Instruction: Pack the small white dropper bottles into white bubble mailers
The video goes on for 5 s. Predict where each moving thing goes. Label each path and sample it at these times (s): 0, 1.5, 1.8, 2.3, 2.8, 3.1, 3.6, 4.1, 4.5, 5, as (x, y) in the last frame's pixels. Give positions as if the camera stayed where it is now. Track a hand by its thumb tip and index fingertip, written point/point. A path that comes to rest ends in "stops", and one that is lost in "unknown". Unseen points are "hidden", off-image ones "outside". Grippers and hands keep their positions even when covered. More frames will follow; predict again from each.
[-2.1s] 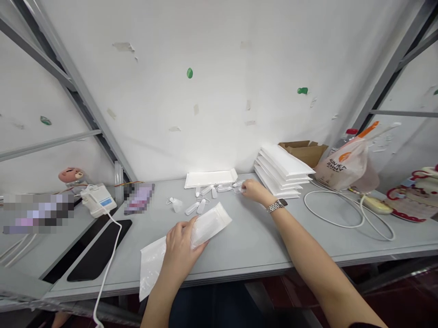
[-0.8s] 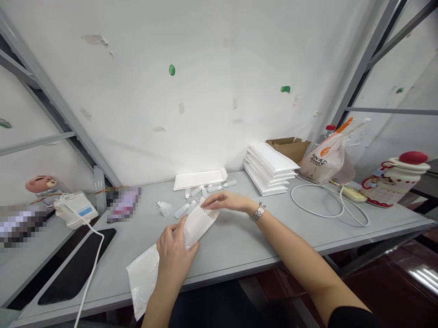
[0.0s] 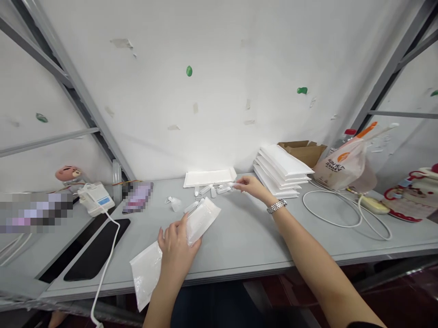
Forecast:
white bubble mailer: (174, 250) (178, 247) (180, 232) (202, 210) (202, 205) (201, 208) (201, 211) (198, 212) (191, 201) (193, 204)
left hand: (193, 233)/(187, 214) (197, 233)/(193, 214) (201, 216)/(188, 201) (207, 223)/(196, 201) (207, 214)/(204, 209) (207, 215)/(201, 205) (211, 212)/(205, 201) (198, 205)/(197, 198) (179, 202)/(179, 190) (192, 207)/(187, 197)
right hand: (234, 187)/(236, 186) (213, 209)/(210, 209) (208, 202)/(203, 194) (223, 183)/(223, 186) (208, 169)/(202, 170) (208, 177)/(201, 174) (208, 175)/(204, 180) (207, 174)/(195, 177) (206, 187)/(194, 184) (207, 193)/(200, 193)

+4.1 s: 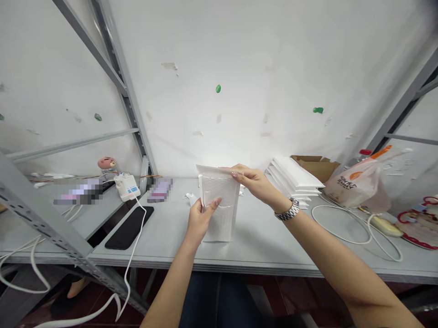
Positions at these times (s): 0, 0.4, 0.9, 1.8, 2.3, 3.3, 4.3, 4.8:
white bubble mailer: (219, 204) (212, 196) (214, 198) (247, 181) (294, 166) stops
white bubble mailer: (227, 178) (227, 178) (227, 178) (227, 178) (227, 178) (227, 178) (239, 169) (228, 206)
left hand: (218, 199)/(216, 194) (204, 195)/(202, 185) (214, 200)/(208, 193) (207, 209)/(202, 197) (206, 219)/(201, 209) (207, 218)/(202, 208) (206, 219)/(198, 206) (204, 238)/(193, 228)
right hand: (233, 173)/(221, 175) (228, 184)/(217, 182) (228, 189)/(221, 189) (260, 165)/(259, 170) (320, 175)/(311, 171) (319, 183)/(309, 166) (265, 167)/(262, 173) (273, 200)/(272, 205)

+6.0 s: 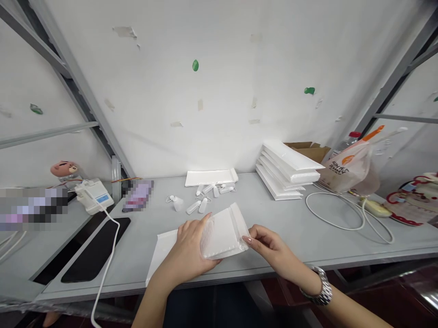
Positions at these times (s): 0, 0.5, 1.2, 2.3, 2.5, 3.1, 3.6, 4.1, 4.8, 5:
white bubble mailer: (198, 242) (190, 239) (197, 243) (183, 241) (181, 241) (189, 241) (180, 246) (177, 245) (181, 246) (191, 244)
small white dropper bottle: (207, 189) (207, 189) (207, 189) (207, 189) (207, 189) (207, 189) (207, 189) (228, 184) hidden hidden
left hand: (218, 257)/(213, 216) (203, 234)/(204, 204) (216, 242)/(219, 212) (208, 239)/(200, 214) (205, 236)/(196, 211) (211, 233)/(203, 212) (201, 240)/(196, 218) (199, 236)/(194, 216) (202, 233)/(198, 214) (211, 241)/(207, 216)
right hand: (245, 237)/(253, 247) (246, 228)/(245, 224) (229, 222)/(231, 226) (233, 193)/(233, 192) (231, 191)/(233, 192) (234, 211)/(223, 212) (220, 199)/(220, 196) (235, 188)/(237, 188) (216, 219)/(214, 222) (228, 191)/(226, 195)

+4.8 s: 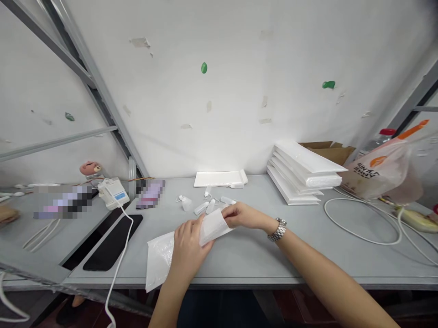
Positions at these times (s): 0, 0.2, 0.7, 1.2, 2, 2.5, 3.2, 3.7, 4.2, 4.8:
white bubble mailer: (188, 245) (197, 245) (200, 246) (185, 245) (191, 243) (226, 195) (219, 203) (213, 218) (266, 184) (304, 151)
left hand: (209, 234)/(205, 214) (218, 243)/(214, 217) (220, 245)/(216, 219) (206, 236)/(201, 215) (216, 233)/(208, 212) (240, 224)/(206, 187) (229, 213)/(212, 187) (224, 216)/(216, 206) (201, 220)/(183, 201) (198, 224)/(189, 211)
right hand: (222, 221)/(220, 224) (236, 193)/(234, 196) (234, 204)/(236, 202) (237, 199)/(241, 203) (227, 214)/(220, 217) (222, 196)/(217, 184) (224, 192)/(217, 176) (230, 227)/(218, 209) (313, 168)/(299, 171) (333, 168)/(326, 167)

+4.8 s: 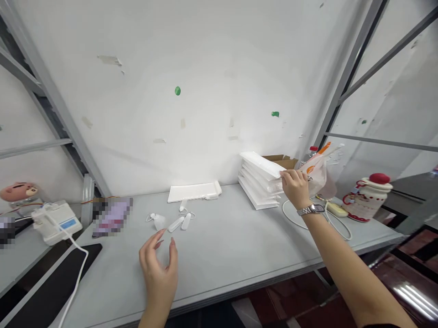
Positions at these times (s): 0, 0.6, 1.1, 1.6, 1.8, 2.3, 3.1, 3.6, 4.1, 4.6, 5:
white bubble mailer: (194, 191) (194, 191) (194, 191) (194, 191) (193, 191) (191, 191) (198, 171) (177, 241) (172, 261) (172, 264) (166, 271)
left hand: (173, 241)/(163, 229) (173, 241)/(165, 230) (173, 241)/(167, 230) (175, 242)/(171, 232) (175, 241)/(172, 232) (174, 241)/(172, 232) (174, 241)/(173, 231) (212, 256)/(193, 221) (192, 266)/(187, 224) (194, 267)/(191, 228) (201, 269)/(189, 227)
right hand: (283, 177)/(279, 176) (279, 179)/(274, 169) (240, 197)/(232, 193) (216, 188)/(222, 188) (218, 190)/(220, 189) (216, 190)/(217, 188) (224, 171)/(228, 175) (234, 217)/(236, 222) (221, 235)/(226, 241) (213, 237)/(206, 233) (198, 249)/(195, 245)

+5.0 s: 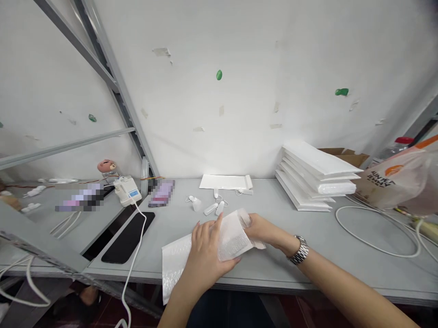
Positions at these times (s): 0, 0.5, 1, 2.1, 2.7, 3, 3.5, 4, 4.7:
white bubble mailer: (207, 250) (196, 246) (188, 249) (180, 251) (191, 250) (191, 251) (201, 251) (200, 252) (195, 244)
small white dropper bottle: (220, 208) (220, 208) hidden (222, 207) (227, 212) hidden hidden hidden hidden
small white dropper bottle: (211, 209) (211, 209) (211, 209) (211, 209) (211, 209) (211, 209) (211, 209) (217, 210) (232, 203)
left hand: (235, 256)/(226, 215) (210, 237)/(211, 222) (213, 238)/(201, 218) (203, 239)/(194, 215) (213, 238)/(206, 216) (215, 236)/(209, 216) (219, 243)/(216, 221) (218, 245)/(214, 222) (218, 226)/(211, 209)
right hand: (234, 237)/(230, 232) (245, 188)/(244, 186) (245, 195)/(247, 193) (229, 214)/(221, 214) (226, 212)/(224, 211) (226, 216)/(225, 212) (239, 202)/(232, 199) (222, 212)/(217, 211) (231, 204)/(229, 202)

